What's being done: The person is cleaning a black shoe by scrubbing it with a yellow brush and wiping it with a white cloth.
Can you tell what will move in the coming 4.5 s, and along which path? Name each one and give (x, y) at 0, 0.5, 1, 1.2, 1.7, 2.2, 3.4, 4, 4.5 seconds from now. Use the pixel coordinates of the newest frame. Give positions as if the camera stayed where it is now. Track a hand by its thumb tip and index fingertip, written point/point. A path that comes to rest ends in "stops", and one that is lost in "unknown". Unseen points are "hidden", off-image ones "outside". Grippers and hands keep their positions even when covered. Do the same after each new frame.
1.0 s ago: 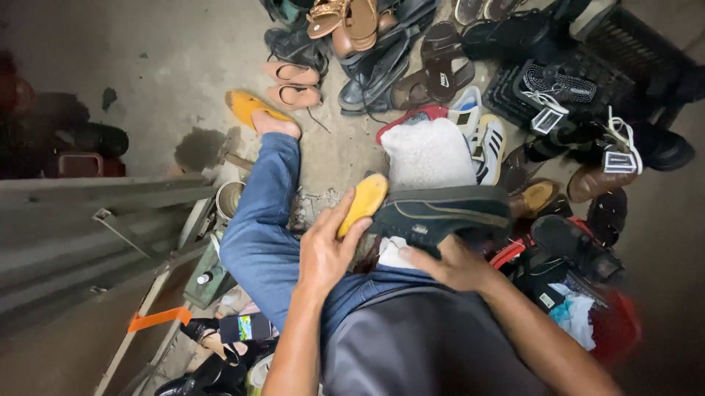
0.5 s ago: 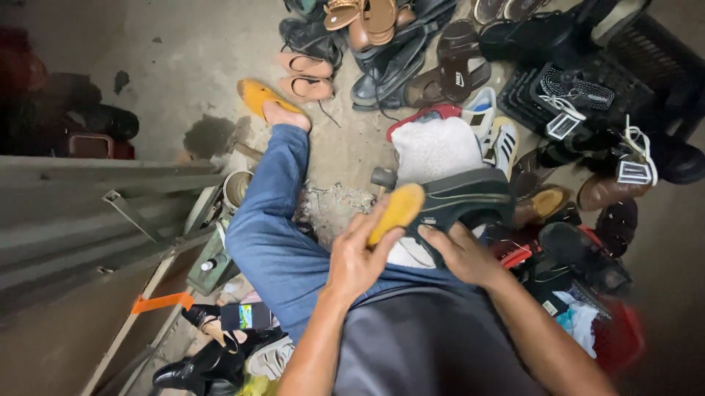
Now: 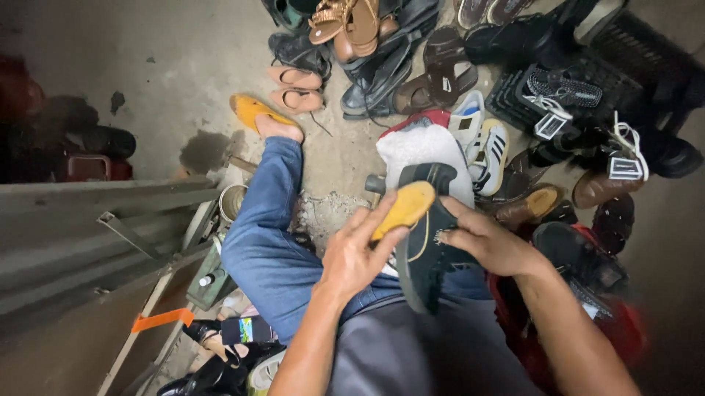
yellow shoe brush: (403, 210) (402, 183) (410, 200) (416, 204) (385, 176) (386, 228) (401, 201) (366, 184) (376, 191)
black shoe with tan stripes: (425, 236) (429, 239) (435, 233) (435, 228) (439, 220) (457, 222) (442, 191) (435, 205) (445, 207)
left hand: (405, 241)/(397, 207) (401, 211)/(394, 174) (402, 218)/(402, 174) (409, 224)/(409, 178) (395, 208)/(379, 163) (389, 238)/(378, 208) (401, 222)/(392, 188) (388, 215)/(377, 183) (387, 216)/(373, 180)
right hand: (430, 235)/(428, 223) (444, 238)/(436, 204) (443, 223)/(436, 193) (440, 217)/(431, 192) (447, 226)/(438, 187) (410, 255)/(433, 244) (452, 236)/(459, 224) (447, 250)/(454, 249) (453, 253)/(485, 253)

